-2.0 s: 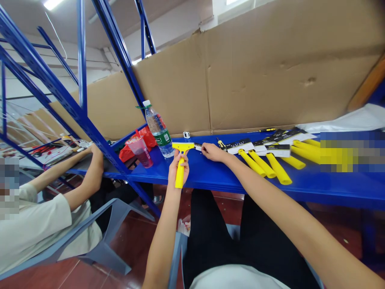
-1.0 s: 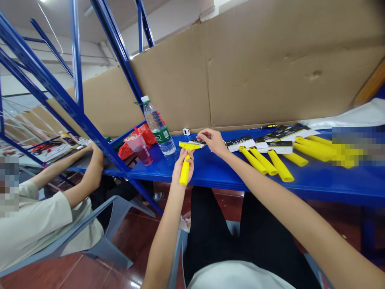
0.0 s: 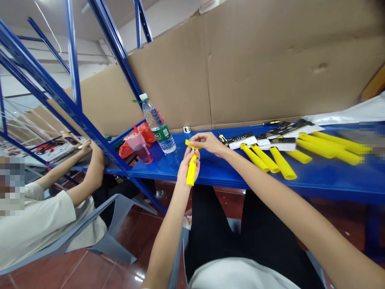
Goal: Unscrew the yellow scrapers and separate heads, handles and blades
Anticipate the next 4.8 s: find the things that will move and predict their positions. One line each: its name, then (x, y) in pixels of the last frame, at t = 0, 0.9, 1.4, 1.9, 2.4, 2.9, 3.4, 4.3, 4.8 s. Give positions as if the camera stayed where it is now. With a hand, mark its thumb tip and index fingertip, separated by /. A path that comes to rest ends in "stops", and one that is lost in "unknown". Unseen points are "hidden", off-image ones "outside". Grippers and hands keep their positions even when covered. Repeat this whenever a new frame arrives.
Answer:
right hand: (189, 144)/(191, 143) (189, 143)/(192, 143) (189, 145)/(193, 144) (189, 145)/(194, 145) (189, 147)/(195, 141) (208, 148)/(210, 144) (211, 152)/(212, 151) (201, 147)/(204, 147) (201, 146)/(203, 145)

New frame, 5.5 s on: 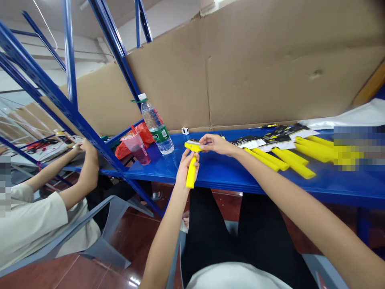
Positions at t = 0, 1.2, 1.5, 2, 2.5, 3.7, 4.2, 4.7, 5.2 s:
yellow scraper: (192, 165) (190, 164) (190, 164) (191, 163) (192, 164) (193, 166) (202, 172) stops
black and yellow screwdriver: hidden hidden (220, 133) (224, 119) (212, 127) (211, 134) (241, 158) stops
left hand: (193, 154)/(189, 147) (190, 154)/(186, 146) (191, 154)/(187, 146) (190, 153)/(186, 148) (192, 152)/(186, 148) (197, 154)/(190, 149) (213, 161)/(205, 156) stops
right hand: (198, 149)/(200, 144) (218, 144)/(223, 137) (221, 134)/(220, 132) (222, 116)/(226, 117) (211, 121)/(216, 116) (213, 135)/(217, 117) (246, 159)/(247, 153) (240, 161)/(246, 155) (242, 160)/(249, 150)

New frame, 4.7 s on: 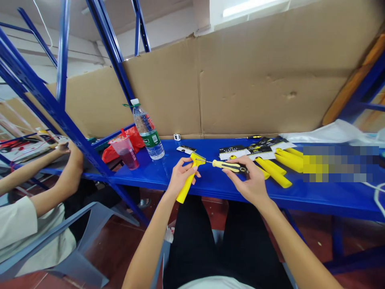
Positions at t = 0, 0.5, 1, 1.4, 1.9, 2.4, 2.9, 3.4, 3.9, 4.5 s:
right hand: (224, 168)/(230, 163) (226, 167)/(233, 158) (224, 170)/(232, 160) (222, 169)/(231, 160) (223, 170)/(231, 161) (221, 168)/(228, 159) (226, 165)/(233, 160) (227, 162)/(234, 159) stops

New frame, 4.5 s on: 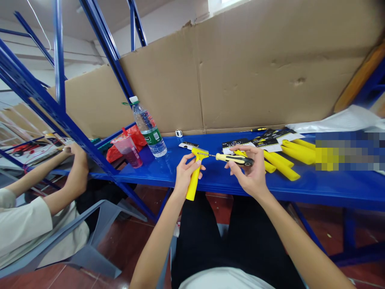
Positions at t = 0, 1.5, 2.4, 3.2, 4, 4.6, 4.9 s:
right hand: (228, 161)/(239, 152) (227, 159)/(236, 152) (231, 155)/(239, 152) (232, 152)/(240, 151) (232, 152)/(242, 151) (233, 153)/(243, 150) (233, 156)/(242, 148)

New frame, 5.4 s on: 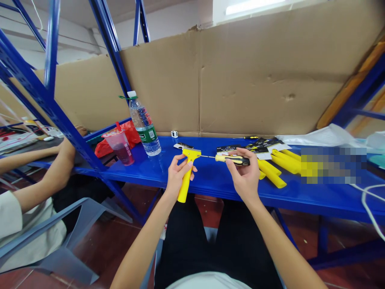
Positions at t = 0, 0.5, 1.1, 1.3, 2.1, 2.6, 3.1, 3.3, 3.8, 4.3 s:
right hand: (227, 159)/(237, 151) (228, 158)/(237, 153) (224, 161)/(235, 153) (225, 161)/(236, 154) (228, 160)/(237, 154) (227, 159)/(237, 154) (225, 160)/(236, 154) (220, 163)/(228, 156) (223, 163)/(232, 154) (223, 162)/(233, 152)

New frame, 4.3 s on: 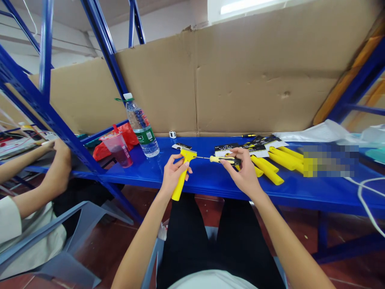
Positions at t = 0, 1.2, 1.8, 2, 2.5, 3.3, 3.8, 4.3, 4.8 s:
right hand: (221, 161)/(230, 151) (221, 163)/(229, 154) (222, 161)/(230, 154) (220, 163)/(228, 155) (219, 164)/(225, 157) (216, 166)/(224, 162) (218, 163)/(229, 162) (220, 161)/(231, 162) (219, 161)/(227, 165)

